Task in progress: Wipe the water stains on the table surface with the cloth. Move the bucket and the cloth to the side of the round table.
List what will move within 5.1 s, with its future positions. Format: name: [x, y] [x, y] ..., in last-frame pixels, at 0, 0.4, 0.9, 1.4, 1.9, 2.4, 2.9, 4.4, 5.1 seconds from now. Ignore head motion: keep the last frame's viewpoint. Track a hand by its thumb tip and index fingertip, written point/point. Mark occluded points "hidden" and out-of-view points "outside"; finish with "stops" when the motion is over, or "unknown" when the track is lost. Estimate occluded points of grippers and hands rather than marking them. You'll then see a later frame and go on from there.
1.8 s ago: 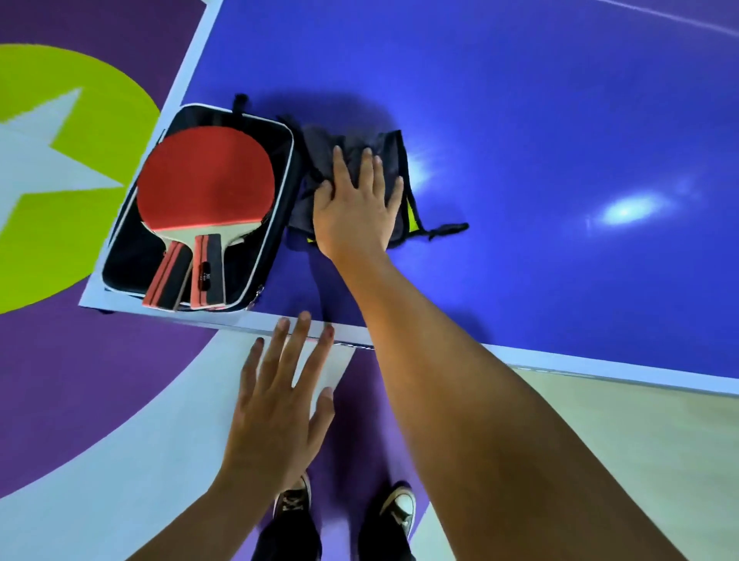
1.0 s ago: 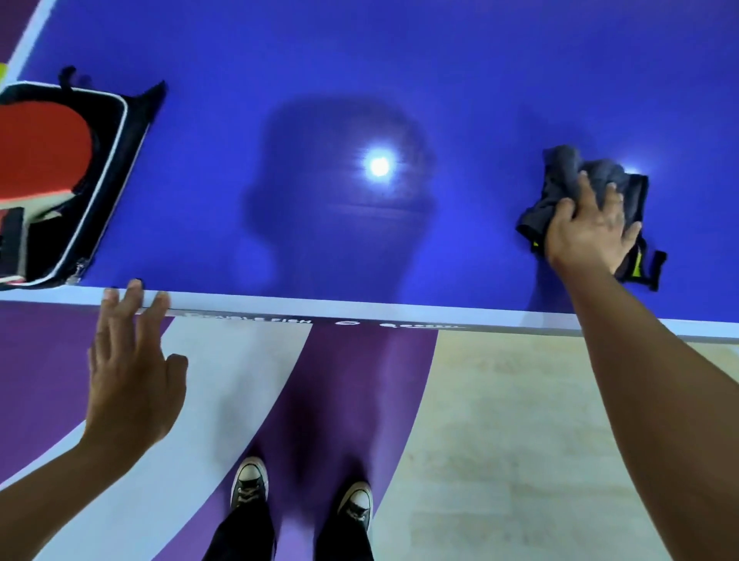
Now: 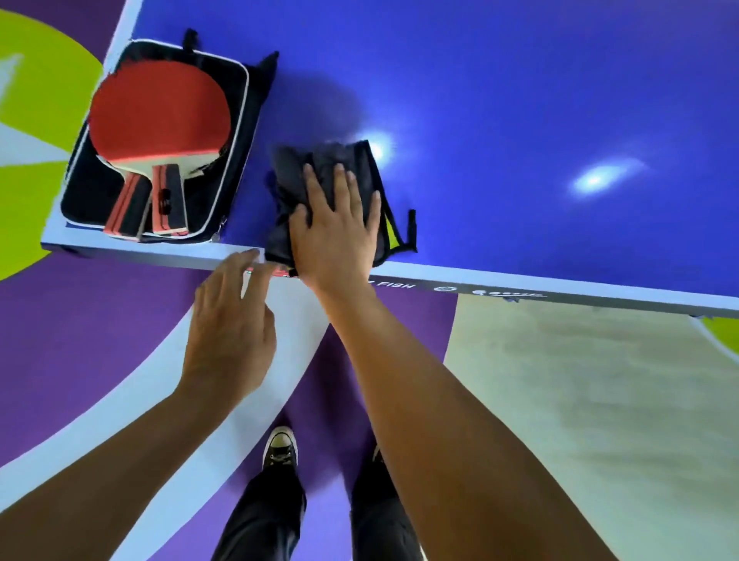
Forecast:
dark gray cloth: [329, 202] [540, 233] [577, 139] [439, 200] [434, 266] [60, 244] outside outside outside
left hand: [251, 312]/[269, 270] [410, 274]/[416, 241] [423, 249]/[413, 210] [386, 252]/[372, 231] [329, 336]/[332, 311] outside unknown
right hand: [305, 207]/[314, 166] [522, 234]/[535, 201] [557, 130]/[574, 110] [421, 228]/[418, 181] [437, 274]/[432, 243] [92, 251]/[49, 137] outside outside outside

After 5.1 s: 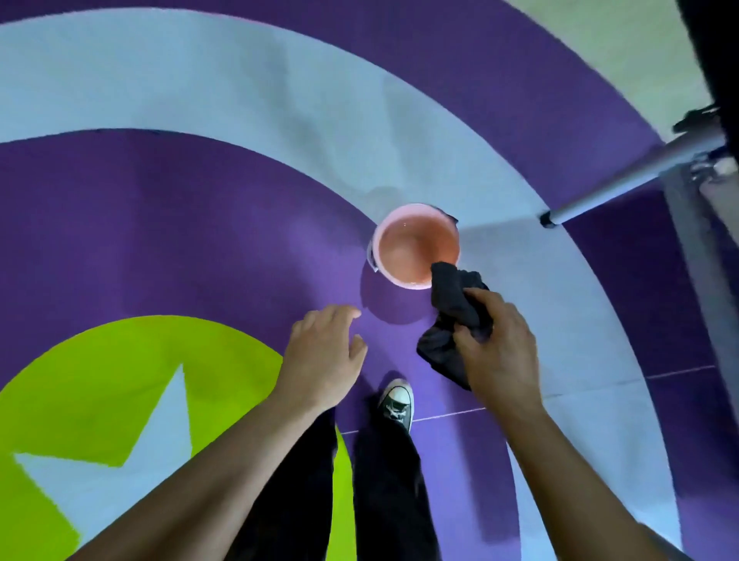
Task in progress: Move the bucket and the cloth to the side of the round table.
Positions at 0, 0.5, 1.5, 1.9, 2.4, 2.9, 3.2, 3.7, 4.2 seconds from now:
dark gray cloth: [454, 320] [433, 295] [459, 294] [490, 329] outside hidden hidden hidden hidden
pink bucket with gray handle: [416, 246] [416, 246] [407, 255] [378, 292] outside hidden hidden hidden hidden
left hand: [355, 336]/[356, 313] [363, 274]/[366, 279] [409, 250]/[411, 248] [387, 291]/[395, 292] unknown
right hand: [463, 332]/[461, 294] [437, 300]/[442, 278] [468, 301]/[472, 277] [504, 361]/[519, 311] unknown

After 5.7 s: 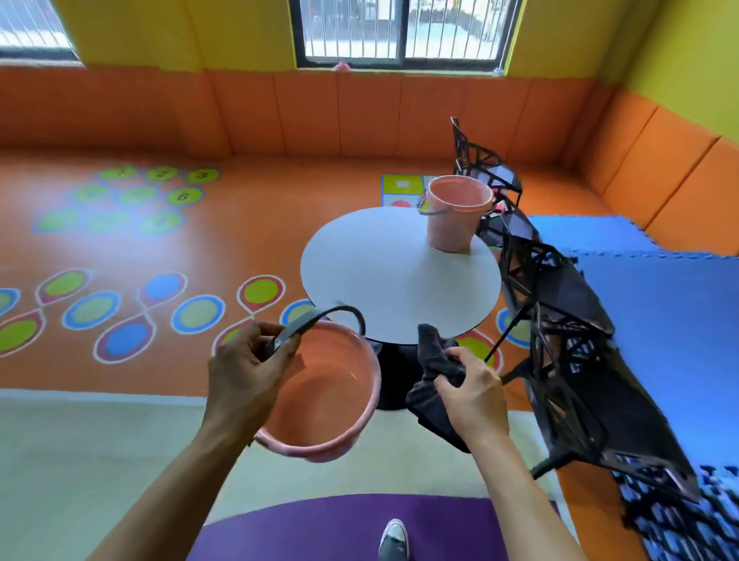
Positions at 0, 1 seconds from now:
dark gray cloth: [435, 387] [408, 253]
pink bucket with gray handle: [318, 391] [353, 207]
left hand: [297, 338]/[293, 335] [349, 185]/[346, 185]
right hand: [439, 378]/[443, 357] [415, 251]/[414, 244]

